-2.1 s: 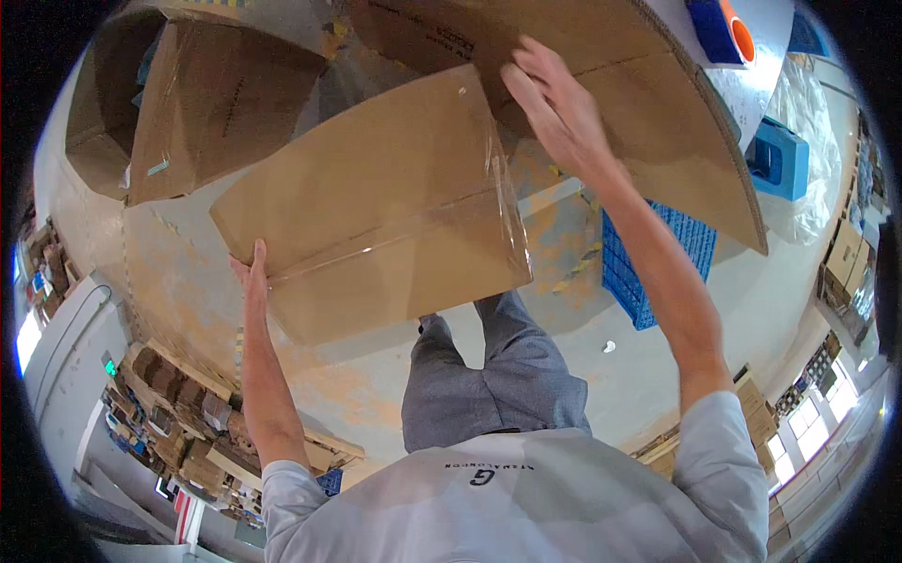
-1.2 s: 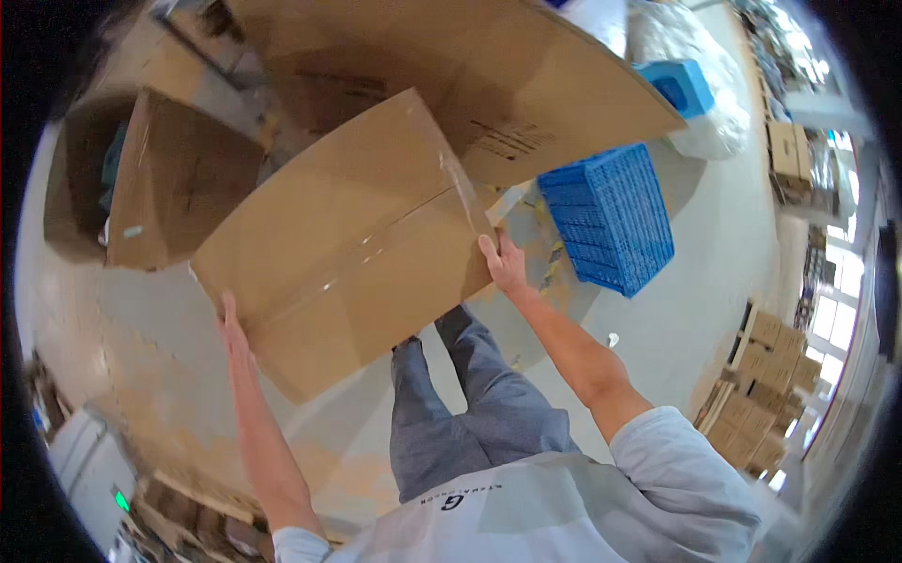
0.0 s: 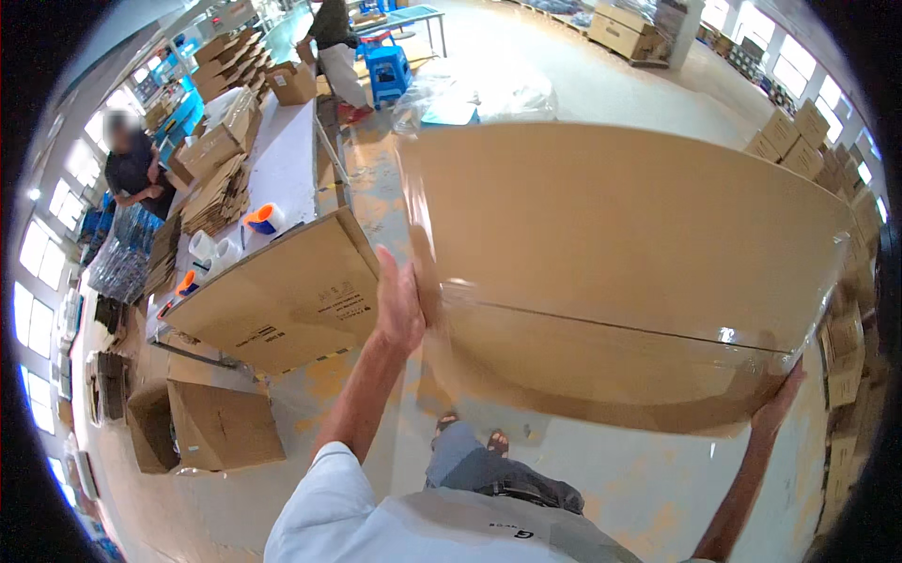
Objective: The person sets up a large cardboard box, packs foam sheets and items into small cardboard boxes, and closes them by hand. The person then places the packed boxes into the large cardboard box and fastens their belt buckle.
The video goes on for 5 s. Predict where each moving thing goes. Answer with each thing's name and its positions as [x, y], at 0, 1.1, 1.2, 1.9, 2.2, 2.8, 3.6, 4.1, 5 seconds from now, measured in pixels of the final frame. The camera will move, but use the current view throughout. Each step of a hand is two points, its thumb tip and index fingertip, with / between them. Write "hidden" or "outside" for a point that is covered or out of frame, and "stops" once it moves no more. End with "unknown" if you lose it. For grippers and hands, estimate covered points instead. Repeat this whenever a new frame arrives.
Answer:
large cardboard box: [620, 274] [475, 176] [475, 175] [474, 171] [482, 172] [486, 171] [495, 209] [457, 123] [442, 135]
left hand: [388, 246]/[448, 250] [381, 183]/[372, 202] [386, 177]/[375, 198] [430, 204]/[411, 215] [448, 196]/[429, 207] [610, 201]/[620, 220] [588, 141]/[621, 135] [499, 114]/[530, 125] [478, 124]/[497, 140]
right hand: [803, 373]/[793, 344] [634, 240]/[629, 246] [642, 236]/[638, 242] [585, 149]/[580, 154] [519, 100]/[515, 105] [422, 126]/[405, 142] [402, 164]/[383, 180] [401, 180]/[391, 210] [401, 202]/[390, 233]

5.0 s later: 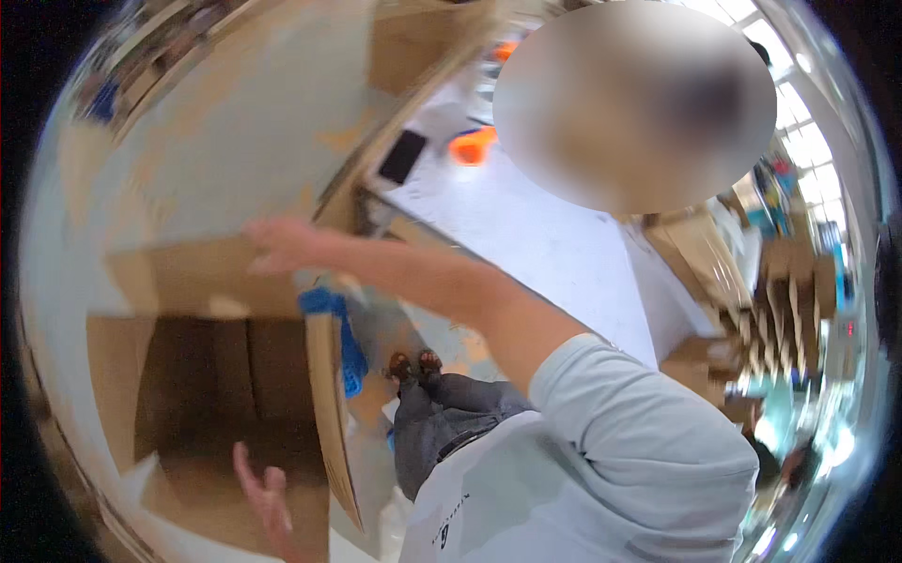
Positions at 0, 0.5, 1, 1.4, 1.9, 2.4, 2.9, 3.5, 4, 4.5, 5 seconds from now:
large cardboard box: [218, 394] [254, 404] [502, 360] [533, 338] [596, 290] stops
small labeled cardboard box: [695, 369] [695, 369] [695, 369] [689, 359] [645, 279] [620, 263] [622, 264] [605, 264] [602, 267] [584, 263] [583, 260]
white foam sheet: hidden hidden hidden hidden hidden [717, 237] [631, 259] [620, 262] [619, 260] hidden hidden
left hand: [283, 480]/[243, 461] [331, 425]/[290, 406] [379, 335]/[364, 321] [573, 294]/[577, 280] [631, 290]/[626, 247] [605, 243]/[602, 219] [608, 232]/[608, 209] [594, 246]/[585, 210] [597, 245]/[590, 216] [568, 264]/[562, 251] [594, 307]/[603, 287]
right hand: [247, 289]/[239, 250] [478, 326]/[474, 310] [672, 319]/[680, 309] [705, 354]/[705, 350] [713, 259]/[718, 242] [724, 222]/[725, 216] [662, 286]/[669, 271] [633, 289]/[629, 272] [635, 274]/[648, 260] [628, 301]/[630, 266] [619, 299]/[625, 255]

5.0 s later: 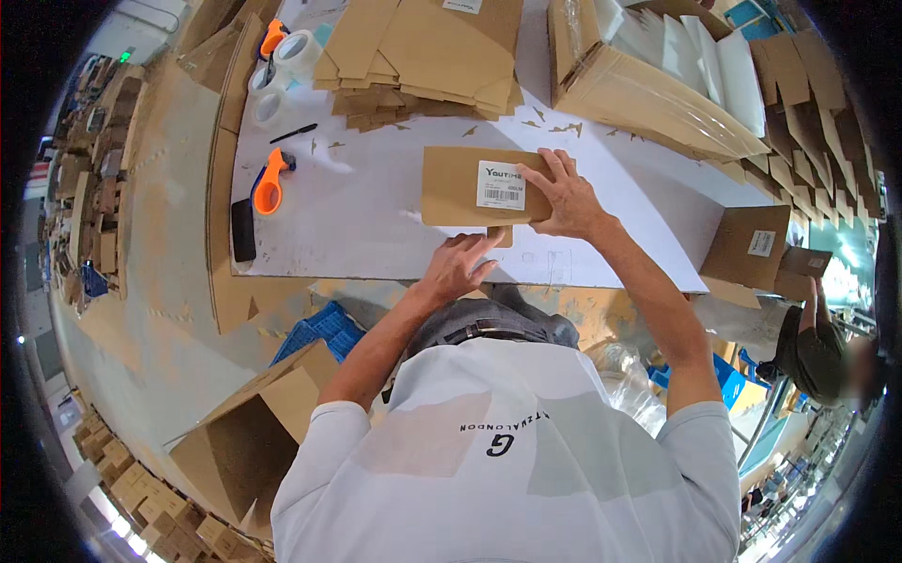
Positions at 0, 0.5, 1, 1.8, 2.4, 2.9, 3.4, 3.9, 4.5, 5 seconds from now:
small labeled cardboard box: [486, 187] [492, 185] [490, 180] [506, 186] [517, 189] [517, 188] [517, 189] [517, 185] [511, 180] [359, 184]
left hand: [492, 264]/[494, 235] [440, 214]/[445, 177] [437, 212]/[454, 179] [479, 220]/[514, 175] [485, 227]/[526, 175] [487, 221]/[525, 174] [490, 224]/[526, 174] [494, 228]/[523, 176] [507, 216]/[519, 179] [382, 219]/[368, 178]
right hand: [541, 229]/[521, 168] [539, 220]/[522, 172] [530, 226]/[522, 174] [508, 234]/[512, 227] [524, 246]/[526, 235] [519, 231]/[523, 234] [522, 223]/[529, 230] [522, 217]/[532, 221] [567, 305]/[571, 302] [754, 273]/[768, 261]

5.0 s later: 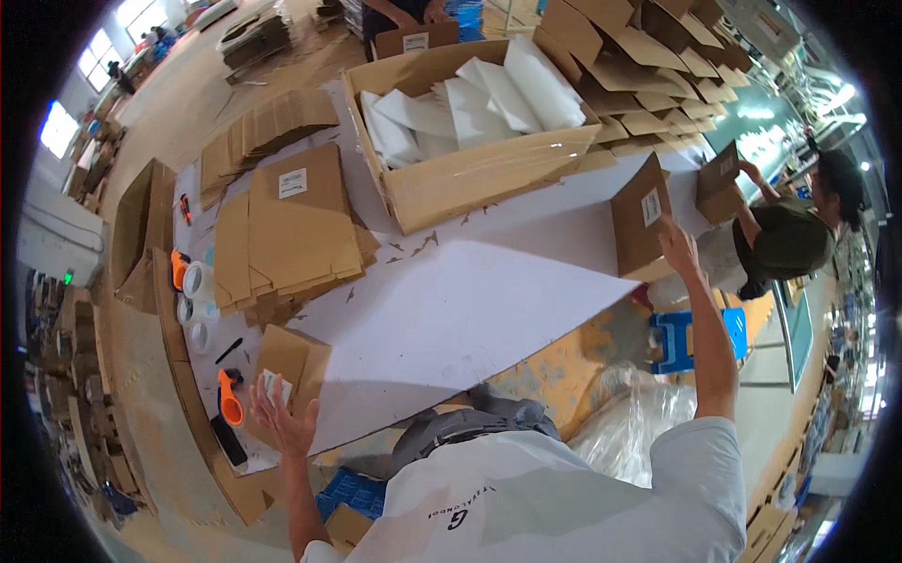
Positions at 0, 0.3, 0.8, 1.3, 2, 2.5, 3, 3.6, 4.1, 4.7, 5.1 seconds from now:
small labeled cardboard box: [644, 221] [602, 236] [374, 316] [384, 302] [413, 290] [404, 297] [403, 311] [405, 313] [399, 312] [411, 311] [413, 308]
white foam sheet: [543, 82] [543, 82] [533, 84] [498, 101] [416, 301] [409, 304] hidden hidden hidden hidden hidden
left hand: [315, 403]/[287, 379] [411, 370]/[387, 348] [342, 361]/[311, 348] [333, 356]/[312, 331] [370, 327]/[331, 301] [377, 323]/[336, 301] [362, 326]/[344, 321] [444, 368]/[429, 351] [378, 354]/[363, 324] [373, 359]/[371, 325] [390, 361]/[395, 313]
right hand: [662, 234]/[667, 213] [591, 253]/[586, 248] [495, 127]/[501, 100] [524, 204]/[517, 184] [466, 298]/[441, 283] [447, 277]/[447, 243] [467, 320]/[448, 289] [456, 325]/[415, 289] [448, 320]/[417, 290] [459, 330]/[427, 309] [461, 325]/[432, 311]

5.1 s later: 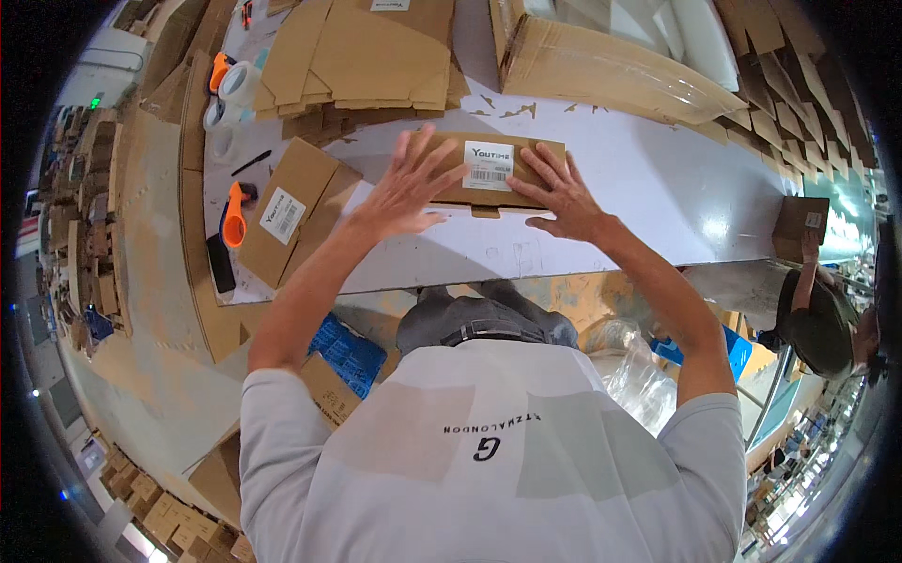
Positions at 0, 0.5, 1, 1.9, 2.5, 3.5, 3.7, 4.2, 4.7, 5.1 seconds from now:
small labeled cardboard box: [296, 214] [296, 214] [296, 214] [296, 214] [296, 214] [329, 212] [333, 204] [327, 204] [348, 202] [333, 245]
small labeled cardboard box: [488, 172] [501, 169] [505, 170] [517, 169] [507, 165] [430, 206] [444, 186] [429, 167] [448, 151] [441, 148]
left hand: [440, 218]/[473, 167] [483, 205]/[515, 155] [485, 214]/[516, 157] [488, 214]/[521, 157] [510, 207]/[512, 159] [316, 234]/[307, 229] [322, 229]/[312, 221] [313, 224]/[313, 217] [344, 221]/[336, 215] [356, 264]/[326, 257]
right hand: [533, 211]/[512, 182] [528, 223]/[530, 220] [521, 220]/[519, 208] [516, 203]/[526, 210] [563, 174]/[583, 158] [399, 159]/[421, 135] [400, 137]/[418, 118] [395, 130]/[404, 108] [413, 131]/[404, 136] [401, 169]/[395, 174]

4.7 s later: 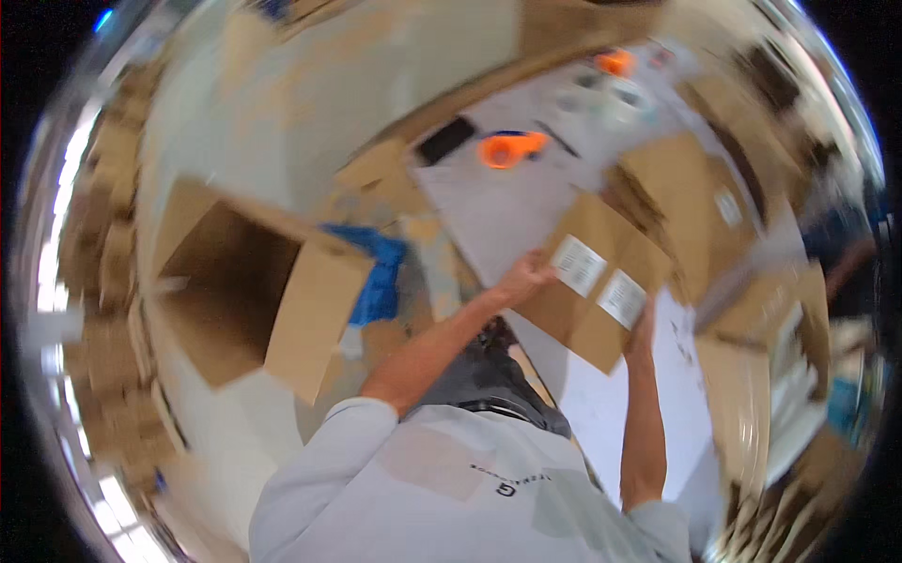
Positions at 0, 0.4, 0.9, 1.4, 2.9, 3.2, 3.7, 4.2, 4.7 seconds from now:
small labeled cardboard box: [575, 265] [548, 281] [230, 223] [188, 280] [282, 266] [271, 270] [263, 253] stops
small labeled cardboard box: [620, 303] [626, 301] [505, 69] [269, 178] [292, 243] stops
left hand: [559, 271]/[549, 251] [542, 311]/[516, 265] [278, 317]/[225, 274] [194, 305]/[183, 306] [296, 291]/[312, 293] [295, 275]/[294, 279] [285, 274]/[291, 275] [312, 302]/[312, 303] [470, 342]/[467, 340]
right hand: [652, 294]/[639, 281] [630, 309]/[613, 296] [462, 157]/[456, 117] [202, 236]/[208, 210] [335, 342]/[331, 331] [341, 354]/[337, 348] [330, 351]/[325, 340] [328, 366]/[330, 360] [476, 361]/[481, 358]

